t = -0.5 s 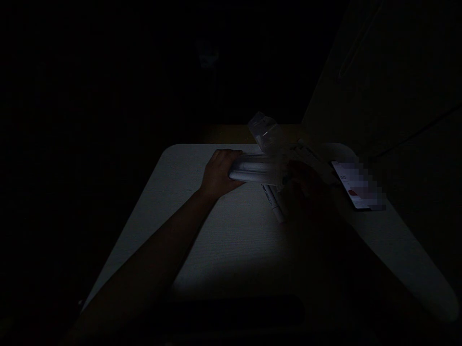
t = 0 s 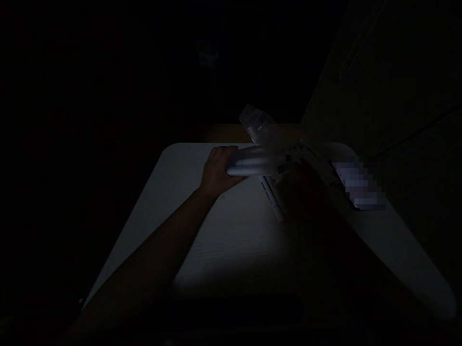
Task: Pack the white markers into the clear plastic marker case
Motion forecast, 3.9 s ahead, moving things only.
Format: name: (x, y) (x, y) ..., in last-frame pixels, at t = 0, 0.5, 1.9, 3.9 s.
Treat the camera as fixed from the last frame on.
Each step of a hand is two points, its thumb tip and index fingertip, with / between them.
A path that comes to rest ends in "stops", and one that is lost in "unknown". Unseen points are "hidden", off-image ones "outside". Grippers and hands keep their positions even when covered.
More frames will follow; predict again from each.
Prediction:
white marker: (278, 196) (275, 197) hidden (333, 168)

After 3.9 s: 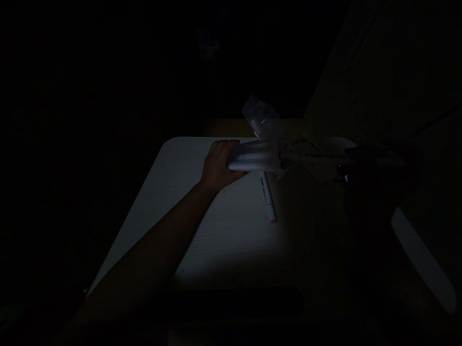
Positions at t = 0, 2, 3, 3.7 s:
white marker: (339, 161) (291, 159) (271, 161) (262, 159)
right hand: (353, 155)/(377, 143) (319, 165)/(330, 149) (308, 170)/(302, 154) (296, 178)/(288, 156)

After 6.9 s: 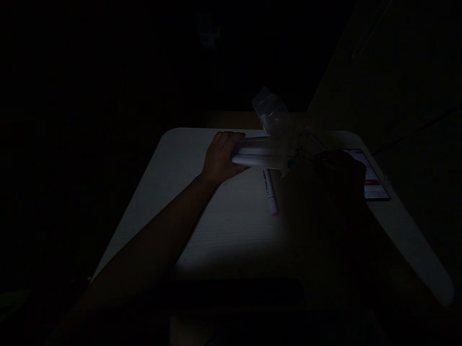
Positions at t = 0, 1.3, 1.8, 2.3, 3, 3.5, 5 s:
white marker with red ends: (321, 157) hidden (306, 155) (288, 154) (282, 153) (279, 154) (264, 153)

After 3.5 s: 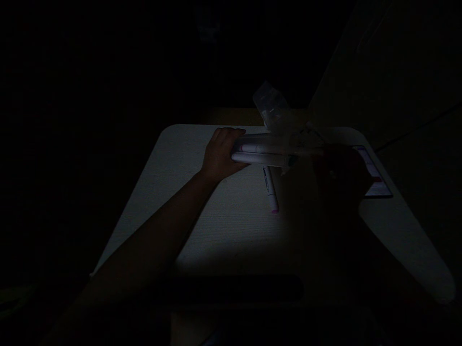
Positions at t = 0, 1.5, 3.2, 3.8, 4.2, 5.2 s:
white marker with red ends: (279, 150) (264, 149) hidden hidden hidden hidden
right hand: (316, 156)/(319, 149) (300, 170)/(289, 146) unknown

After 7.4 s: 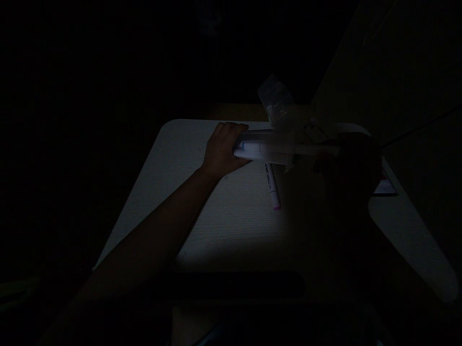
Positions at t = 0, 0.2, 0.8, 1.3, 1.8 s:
white marker with blue ends: (287, 149) (288, 148) (277, 149) (275, 149) (266, 149)
right hand: (316, 156)/(333, 136) (321, 151)/(330, 142) (314, 159)/(315, 142) (314, 159)/(306, 143) (303, 168)/(294, 142)

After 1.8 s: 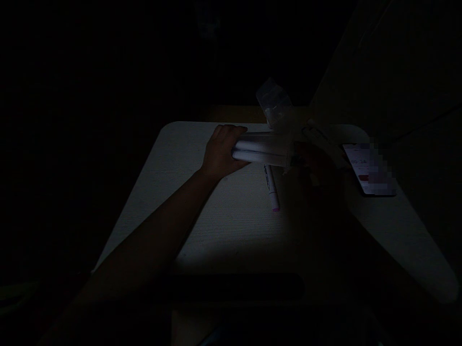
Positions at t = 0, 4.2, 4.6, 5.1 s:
white marker: hidden (329, 140) (310, 142) (295, 141)
right hand: (301, 169)/(292, 143) (350, 139)/(352, 132) (332, 143)/(332, 146) (329, 147)/(328, 137)

